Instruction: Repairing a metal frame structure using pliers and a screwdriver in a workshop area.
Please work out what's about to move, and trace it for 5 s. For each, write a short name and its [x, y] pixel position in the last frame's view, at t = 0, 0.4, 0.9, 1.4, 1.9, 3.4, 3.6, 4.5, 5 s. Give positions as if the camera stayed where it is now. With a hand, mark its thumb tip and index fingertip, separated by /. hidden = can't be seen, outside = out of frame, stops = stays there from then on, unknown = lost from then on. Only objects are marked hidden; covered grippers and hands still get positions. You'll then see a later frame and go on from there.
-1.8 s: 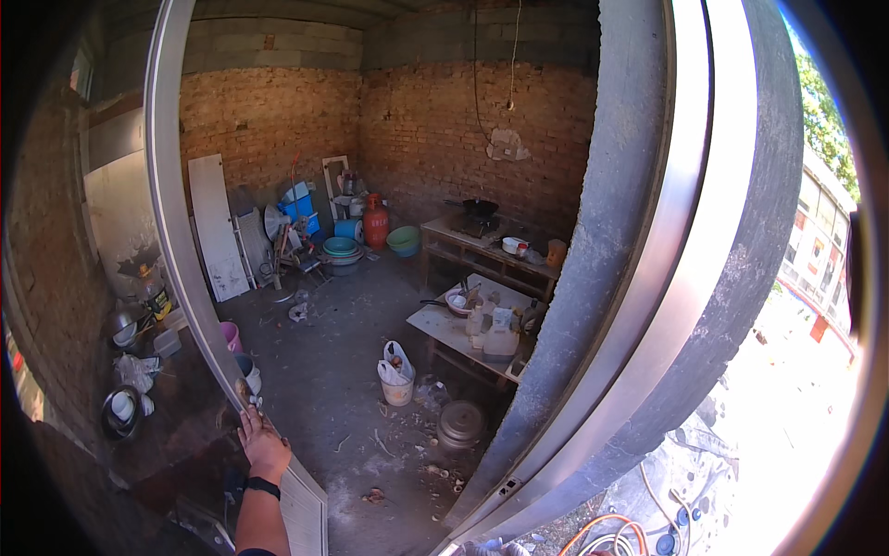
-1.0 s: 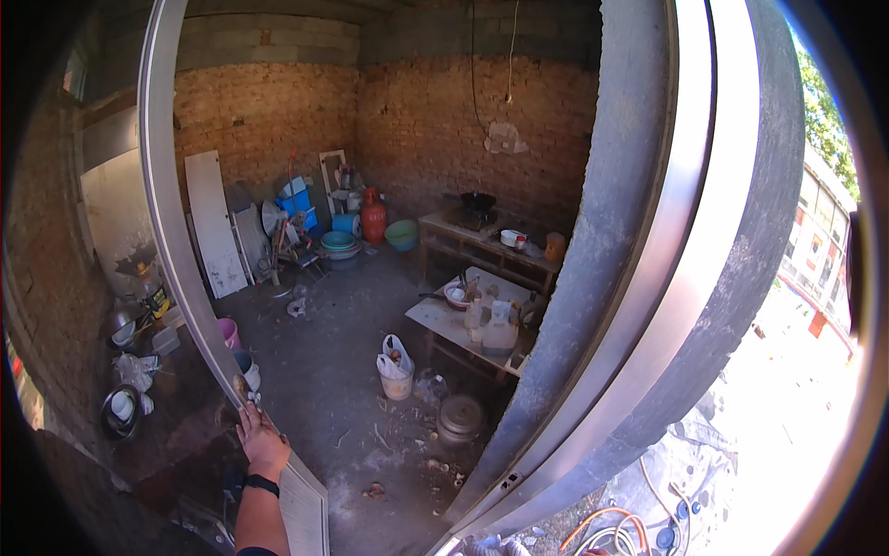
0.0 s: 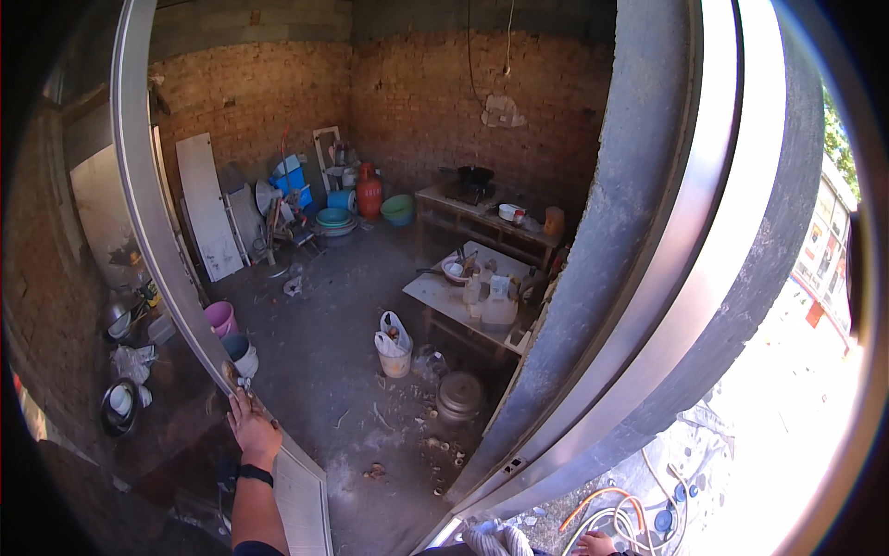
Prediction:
metal-framed glass door: [132, 353] [133, 351] [136, 350] [139, 349] [147, 348] [382, 489] [403, 502] [418, 508] [420, 511]
right hand: [582, 536]/[580, 538] [583, 536]/[580, 538] [586, 535]/[583, 535] [586, 539]/[583, 538] [581, 551]/[580, 549] outside outside outside outside

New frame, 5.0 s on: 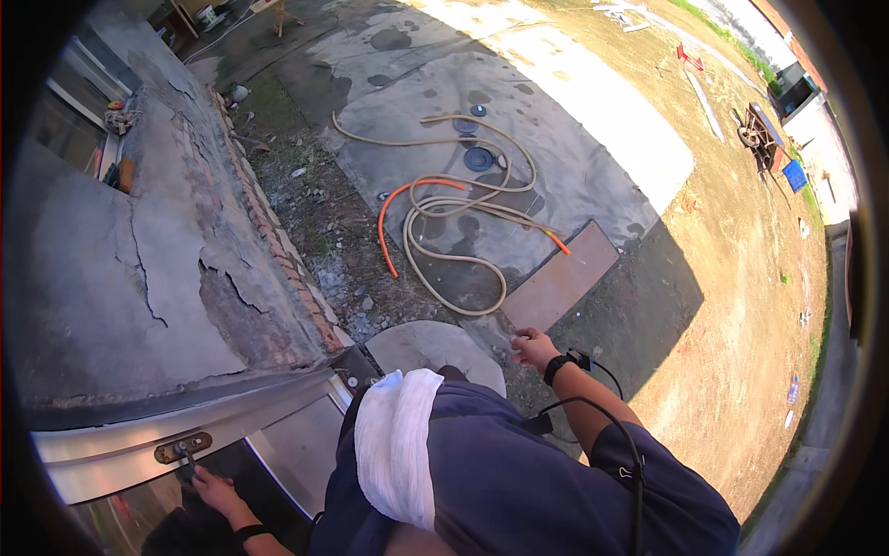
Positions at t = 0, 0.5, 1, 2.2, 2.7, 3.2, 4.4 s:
left hand: [194, 467]/[206, 471] [266, 448]/[271, 448] [299, 265]/[302, 268] [281, 93]/[284, 97] [280, 74]/[284, 77] [274, 48]/[277, 50] [241, 36]/[241, 38]
right hand: [511, 340]/[516, 334] [499, 307]/[504, 303] [516, 234]/[520, 236] [428, 47]/[434, 52] [385, 22]/[390, 27] [353, 2]/[357, 6] outside

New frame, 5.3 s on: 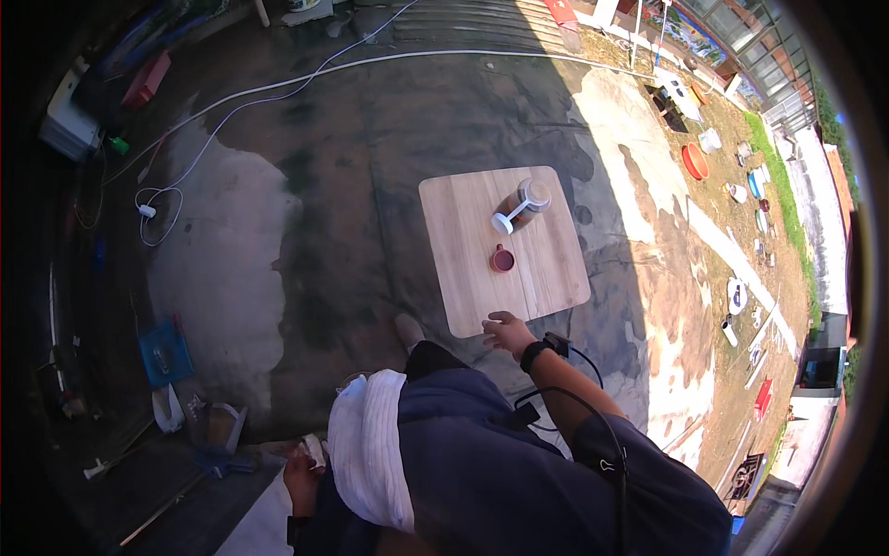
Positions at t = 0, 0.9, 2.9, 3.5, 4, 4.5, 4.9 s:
small red-brown cup: [501, 260] [509, 268] [778, 223] [767, 228] [762, 230] [759, 231] [789, 197]
left hand: [300, 453]/[305, 456] [247, 369]/[246, 372] [277, 317]/[280, 325] [282, 317]/[284, 325] [279, 308]/[281, 316] [277, 301]/[280, 308] [277, 301]/[279, 308]
right hand: [485, 327]/[491, 321] [495, 277]/[526, 273] [550, 465]/[546, 42] unknown

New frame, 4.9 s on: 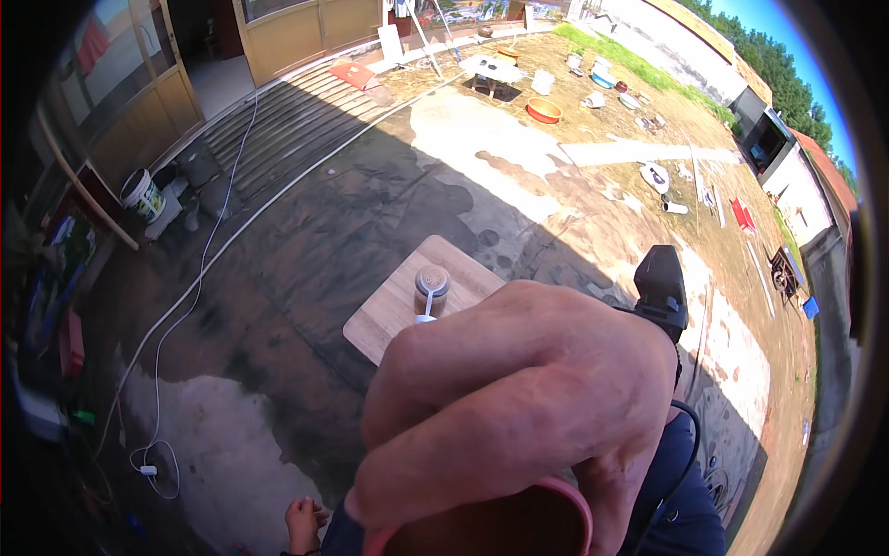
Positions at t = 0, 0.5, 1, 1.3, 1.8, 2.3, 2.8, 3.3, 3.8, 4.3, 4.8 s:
small red-brown cup: [483, 527] [527, 522] [552, 526] hidden hidden hidden [460, 406] [467, 260] [492, 302] [477, 328] [460, 336]
left hand: [307, 499]/[312, 503] [306, 498]/[313, 503] [309, 499]/[314, 503] [310, 500]/[315, 504] [309, 498]/[315, 503] [308, 497]/[312, 502] [306, 499]/[311, 504] [322, 518]/[324, 524] [318, 533]/[323, 538] [335, 539]/[336, 544] outside
right hand: [468, 544]/[389, 512] [469, 529]/[380, 499] [489, 554]/[364, 514] outside/[359, 529] outside/[354, 520] outside/[373, 505] [462, 476]/[383, 380] [479, 304]/[470, 245] [494, 322]/[502, 295] [477, 346]/[487, 325] [459, 353]/[469, 336]

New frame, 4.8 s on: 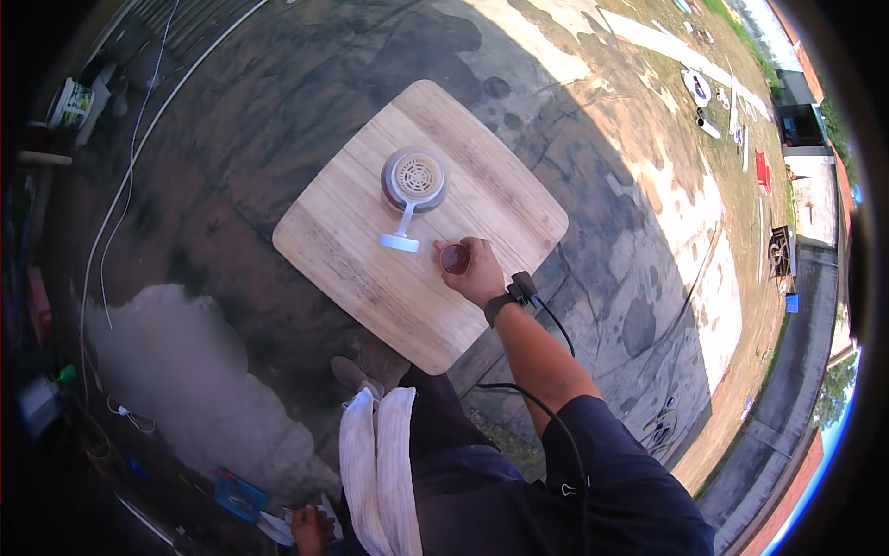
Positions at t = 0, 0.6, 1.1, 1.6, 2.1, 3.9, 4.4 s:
left hand: [312, 510]/[313, 510] [328, 514]/[339, 516] [305, 516]/[307, 511] [260, 514]/[262, 510] [250, 508]/[252, 505] [194, 553]/[197, 549] [194, 553]/[195, 550]
right hand: [449, 273]/[465, 246] [476, 282]/[499, 243] [379, 324]/[391, 294] [210, 322]/[221, 296] [109, 350]/[112, 332] unknown

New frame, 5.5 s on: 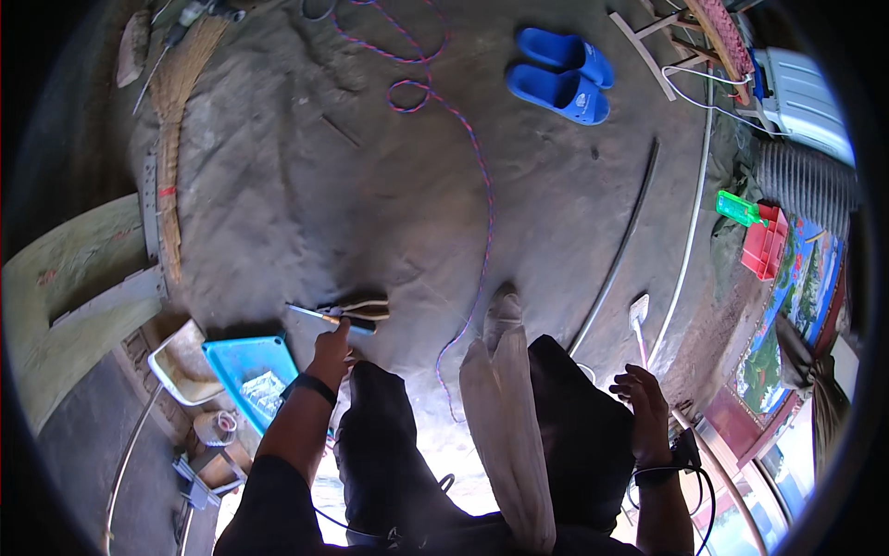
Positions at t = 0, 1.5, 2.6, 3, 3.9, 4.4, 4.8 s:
left hand: [347, 319]/[344, 332] [337, 280]/[344, 281] unknown
right hand: [636, 385]/[627, 369] [623, 373]/[614, 357] [847, 234]/[823, 226] [816, 170]/[794, 177] unknown

